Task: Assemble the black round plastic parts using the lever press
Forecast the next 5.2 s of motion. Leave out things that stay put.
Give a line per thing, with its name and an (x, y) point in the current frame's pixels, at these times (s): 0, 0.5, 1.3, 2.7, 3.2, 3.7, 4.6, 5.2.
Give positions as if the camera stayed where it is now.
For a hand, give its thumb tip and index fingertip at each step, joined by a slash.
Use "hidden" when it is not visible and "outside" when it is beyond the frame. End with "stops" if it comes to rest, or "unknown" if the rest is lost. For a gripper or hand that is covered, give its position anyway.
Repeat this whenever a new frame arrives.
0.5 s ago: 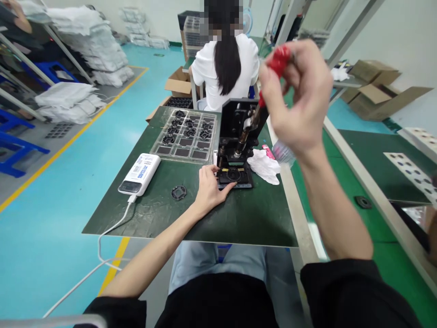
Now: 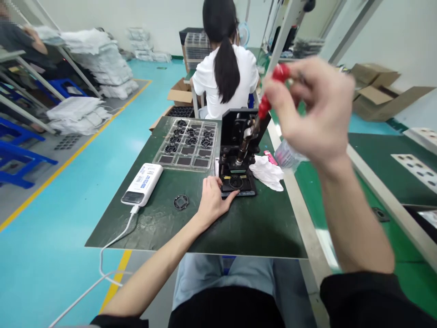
black round plastic part: (236, 182) (253, 185) (360, 173) (350, 191) stops
black round plastic part: (317, 174) (317, 174) (317, 174) (265, 210) (239, 217) (235, 222) (228, 218) (229, 217)
press lever with red handle: (279, 76) (249, 96) stops
left hand: (235, 190)/(222, 186) (232, 200)/(231, 202) (239, 208)/(241, 208) (237, 221)/(239, 210) (240, 228)/(244, 206) (242, 231)/(244, 207) (241, 234)/(237, 206) (242, 234)/(235, 202)
right hand: (258, 89)/(262, 99) (240, 178)/(248, 181) (352, 169)/(360, 179) (267, 210)/(264, 213) (266, 189)/(256, 187) (255, 182)/(251, 183) (234, 175)/(233, 176) (248, 191)/(252, 199)

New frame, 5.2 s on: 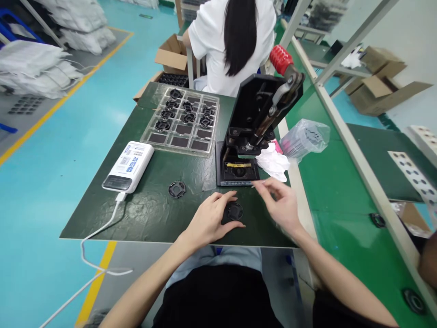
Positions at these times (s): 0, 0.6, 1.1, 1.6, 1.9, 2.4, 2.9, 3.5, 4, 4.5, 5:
black round plastic part: (234, 210) (235, 212) (234, 212) (235, 212) (234, 212) (232, 213) (233, 212) (235, 212) (239, 173) stops
press lever with red handle: (281, 59) (281, 59) (281, 59) (281, 59) (281, 59) (281, 59) (281, 59) (281, 59) (281, 59) (278, 60) (282, 141)
left hand: (243, 226)/(239, 193) (240, 223)/(238, 194) (241, 222)/(235, 187) (239, 226)/(238, 191) (238, 224)/(236, 193) (237, 222)/(235, 192) (238, 223)/(234, 191) (238, 221)/(233, 204) (242, 178)/(235, 164) (242, 179)/(232, 161) (241, 180)/(221, 176)
right hand: (256, 183)/(257, 191) (242, 204)/(241, 209) (243, 204)/(243, 211) (255, 204)/(252, 196) (242, 203)/(241, 202) (239, 206)/(237, 209) (239, 205)/(237, 209) (280, 188)/(275, 192) (359, 105)/(324, 94) (282, 26)/(264, 74) (271, 154)/(275, 144)

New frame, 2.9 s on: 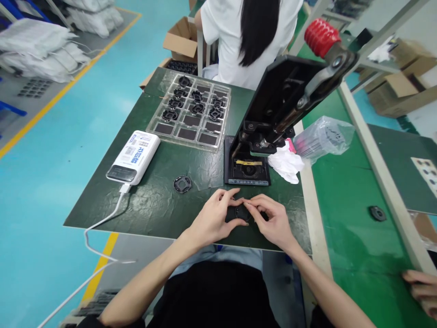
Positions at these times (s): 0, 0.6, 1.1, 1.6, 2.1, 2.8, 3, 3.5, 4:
black round plastic part: (240, 212) (242, 212) (250, 172) (251, 171) (251, 171) (251, 171) (254, 170) (255, 162) (256, 160)
black round plastic part: hidden hidden hidden hidden hidden hidden (169, 114) (174, 101) (245, 212)
press lever with red handle: (322, 39) (322, 39) (322, 39) (315, 40) (310, 140) (318, 32) stops
left hand: (244, 223)/(242, 190) (244, 221)/(241, 203) (252, 177)/(246, 161) (251, 177)/(242, 158) (249, 178)/(230, 173) (186, 126)/(181, 123) (169, 113)/(158, 108) (178, 101)/(165, 105) (252, 215)/(243, 207)
right hand: (247, 205)/(244, 209) (294, 191)/(288, 195) (422, 100)/(369, 84) outside/(292, 58) (296, 153)/(300, 142) (280, 165)/(280, 170) (240, 178)/(257, 173) (243, 166)/(256, 164) (242, 162)/(253, 163)

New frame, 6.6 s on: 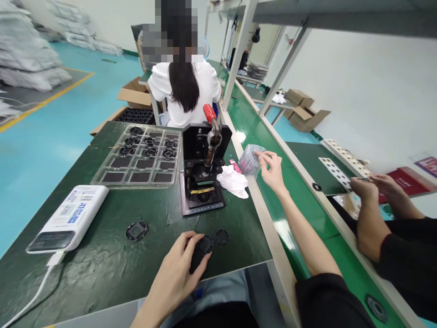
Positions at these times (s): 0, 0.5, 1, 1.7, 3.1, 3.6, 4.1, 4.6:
thin gray stick: (258, 153) (261, 156) (293, 160) (248, 254) (222, 193) stops
left hand: (205, 253)/(204, 238) (206, 251)/(205, 237) (207, 252)/(205, 237) (219, 268)/(227, 256) (201, 256)/(206, 232) (205, 247)/(200, 230) (211, 258)/(196, 230) (206, 257)/(194, 229)
right hand: (259, 158)/(254, 153) (262, 159)/(261, 159) (323, 156)/(318, 163) (230, 258)/(219, 262) (209, 192)/(204, 194) stops

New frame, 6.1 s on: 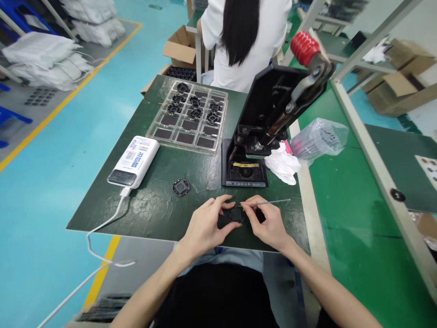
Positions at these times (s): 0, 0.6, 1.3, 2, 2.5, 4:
thin gray stick: (265, 203) (249, 209) (269, 241) (304, 242) (260, 207) (267, 202)
left hand: (237, 223)/(233, 199) (236, 224)/(232, 201) (248, 233)/(250, 219) (254, 249)/(257, 237) (236, 223)/(234, 205) (235, 222)/(233, 207)
right hand: (245, 205)/(243, 209) (241, 208)/(237, 213) (277, 217)/(269, 211) (284, 240)/(274, 241) (249, 209)/(242, 209) (247, 204)/(241, 208)

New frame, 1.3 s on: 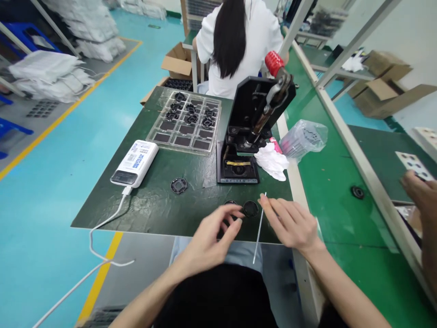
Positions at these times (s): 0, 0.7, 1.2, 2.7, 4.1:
black round plastic part: (230, 205) (230, 205) (225, 211) (228, 210) (238, 169)
press lever with red handle: (274, 64) (274, 64) (274, 64) (274, 64) (315, 9)
thin gray stick: (259, 229) (287, 224) (251, 199) (256, 194) hidden
left hand: (239, 221)/(242, 211) (246, 237)/(249, 227) (231, 217)/(228, 200) (230, 216)/(227, 202) (239, 178)/(222, 161)
right hand: (266, 207)/(258, 202) (271, 226)/(261, 226) (241, 202)/(235, 202) (239, 197)/(234, 201) (280, 32)/(277, 32)

